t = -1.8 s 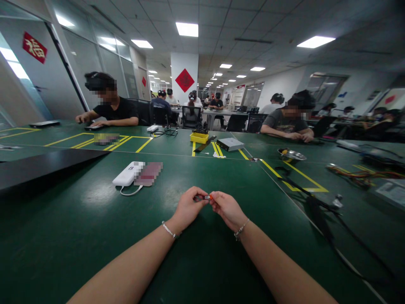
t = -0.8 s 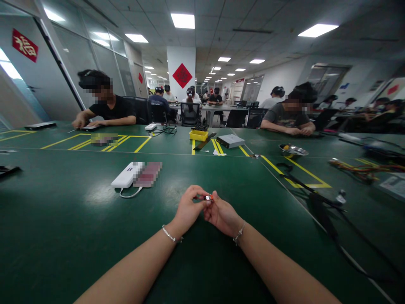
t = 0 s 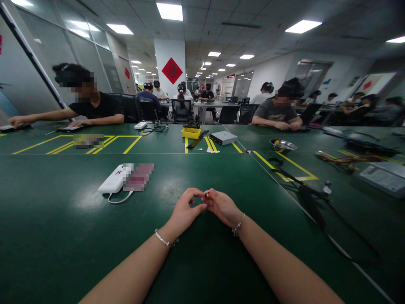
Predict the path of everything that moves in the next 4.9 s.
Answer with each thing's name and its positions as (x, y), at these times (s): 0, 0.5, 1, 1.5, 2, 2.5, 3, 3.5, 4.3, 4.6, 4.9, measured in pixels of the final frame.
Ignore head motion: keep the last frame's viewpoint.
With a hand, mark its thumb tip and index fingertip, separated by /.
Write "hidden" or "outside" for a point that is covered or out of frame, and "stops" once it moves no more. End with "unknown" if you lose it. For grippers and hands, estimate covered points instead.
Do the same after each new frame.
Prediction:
small black and silver switch: (207, 196) (244, 194) (272, 193) (272, 193) (254, 193) (234, 192) (214, 192) (203, 202) (199, 195) (201, 196) (204, 197)
small orange cap: (209, 194) (245, 193) (272, 192) (272, 192) (272, 192) (272, 192) (272, 192) (272, 192) (229, 195) (208, 197) (211, 196)
left hand: (203, 206)/(204, 197) (202, 205)/(204, 199) (199, 202)/(201, 191) (205, 213)/(210, 200) (205, 214)/(210, 202) (205, 217)/(209, 204) (206, 204)/(207, 197) (203, 199)/(204, 201) (198, 194)/(202, 192) (204, 199)/(205, 194) (205, 199)/(208, 196)
right hand: (211, 189)/(205, 196) (269, 188)/(274, 190) (239, 186)/(240, 178) (232, 189)/(232, 188) (271, 188)/(277, 189) (269, 188)/(268, 187) (219, 195)/(213, 188) (212, 200)/(207, 190) (221, 195)/(219, 191) (210, 198)/(209, 195) (213, 194)/(210, 194)

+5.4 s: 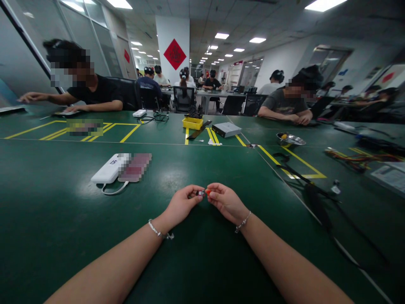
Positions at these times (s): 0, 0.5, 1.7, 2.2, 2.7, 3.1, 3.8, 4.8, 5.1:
small black and silver switch: (201, 193) (199, 191) (200, 190) (199, 190) (198, 186) (199, 188) (274, 185) hidden hidden
small orange cap: (208, 192) (207, 189) (205, 189) (202, 186) (200, 183) (202, 185) hidden hidden hidden
left hand: (202, 197)/(205, 191) (201, 195)/(203, 190) (200, 195)/(201, 192) (200, 194)/(201, 192) (198, 190)/(198, 187) (200, 194)/(200, 190) stops
right hand: (210, 194)/(210, 188) (211, 188)/(213, 187) (207, 190)/(208, 188) (204, 191)/(203, 189) (204, 191)/(199, 183) (203, 192)/(199, 185) (278, 183)/(275, 186) (274, 186)/(266, 176) (270, 183)/(266, 181)

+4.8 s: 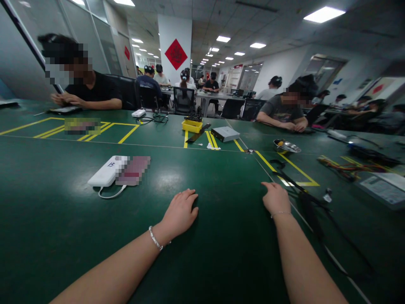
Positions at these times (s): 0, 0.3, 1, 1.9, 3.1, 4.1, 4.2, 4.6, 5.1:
small black and silver switch: hidden hidden (211, 194) hidden (199, 201) stops
small orange cap: hidden hidden (266, 194) hidden hidden (208, 199) stops
left hand: (197, 208)/(199, 195) (196, 209)/(199, 196) (200, 202)/(201, 191) (193, 191)/(196, 188) (201, 208)/(199, 201) (199, 203)/(205, 198) (200, 204)/(204, 198) (200, 207)/(199, 200) (200, 203)/(201, 198)
right hand: (270, 193)/(262, 183) (266, 191)/(262, 188) (214, 196)/(212, 193) (252, 191)/(250, 192) (205, 200)/(204, 197) (210, 193)/(205, 197) (210, 193)/(206, 196) (209, 197)/(208, 194) (209, 197)/(207, 194)

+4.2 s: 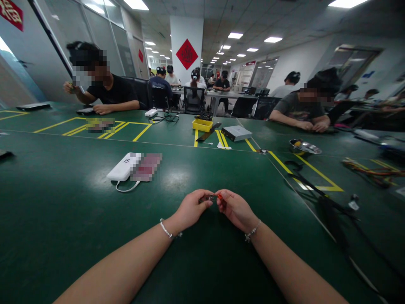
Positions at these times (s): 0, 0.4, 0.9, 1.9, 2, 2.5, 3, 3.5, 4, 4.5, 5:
small black and silver switch: (210, 198) (211, 199) (210, 197) (210, 198) (209, 198) (208, 197) (207, 197) (210, 198) (275, 188) (280, 192) (285, 197)
small orange cap: (220, 197) (218, 196) (217, 197) (213, 195) (213, 195) (211, 194) (212, 194) (213, 196) (241, 197) (266, 198) (288, 199)
left hand: (211, 203)/(215, 196) (211, 206)/(210, 198) (211, 201)/(212, 197) (209, 202)/(209, 200) (209, 201)/(209, 199) (208, 200)/(207, 199) (207, 200)/(206, 198) (209, 202)/(208, 200) (205, 204)/(207, 195) stops
right hand: (222, 192)/(218, 195) (220, 196)/(219, 193) (220, 196)/(218, 193) (222, 191)/(213, 194) (222, 191)/(212, 194) (220, 193)/(211, 194) (219, 194)/(210, 195) (215, 198)/(211, 197) (276, 187)/(274, 187) (277, 187)/(274, 183) (235, 198)/(228, 187)

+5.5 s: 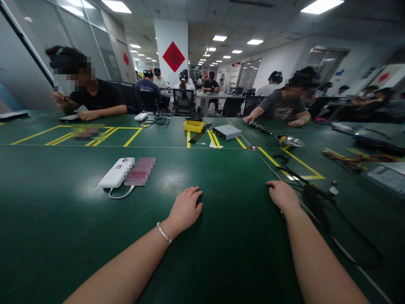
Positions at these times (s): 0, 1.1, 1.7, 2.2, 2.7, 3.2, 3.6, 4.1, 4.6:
small black and silver switch: hidden hidden (197, 192) (204, 196) stops
small orange cap: (275, 189) (275, 189) hidden hidden (209, 198) stops
right hand: (271, 188)/(266, 185) (215, 195)/(211, 186) (274, 193)/(271, 193) (212, 198)/(211, 193) (211, 193)/(211, 197) (213, 192)/(211, 194) (212, 197)/(210, 195) stops

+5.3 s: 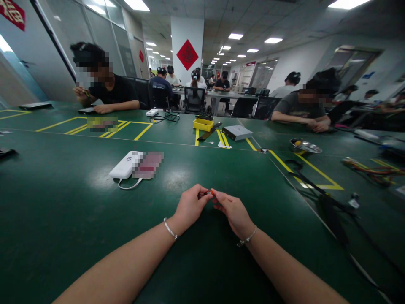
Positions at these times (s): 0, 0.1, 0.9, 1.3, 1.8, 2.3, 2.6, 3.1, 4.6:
small black and silver switch: (209, 193) (209, 193) (214, 198) (237, 197) (261, 196) (284, 195) hidden hidden hidden
small orange cap: (213, 192) (213, 191) hidden hidden hidden (286, 193) hidden hidden hidden
left hand: (210, 196)/(209, 195) (210, 196)/(209, 194) (216, 205)/(213, 197) (205, 198)/(208, 192) (205, 199)/(208, 193) (207, 203)/(211, 194) (209, 204)/(212, 194) (208, 204)/(212, 194) (206, 190)/(209, 190)
right hand: (217, 194)/(211, 192) (217, 195)/(210, 191) (220, 193)/(218, 191) (282, 187)/(279, 187) (283, 186)/(286, 183) (214, 207)/(209, 193) (260, 191)/(252, 182) (281, 193)/(277, 190) (267, 187)/(276, 185)

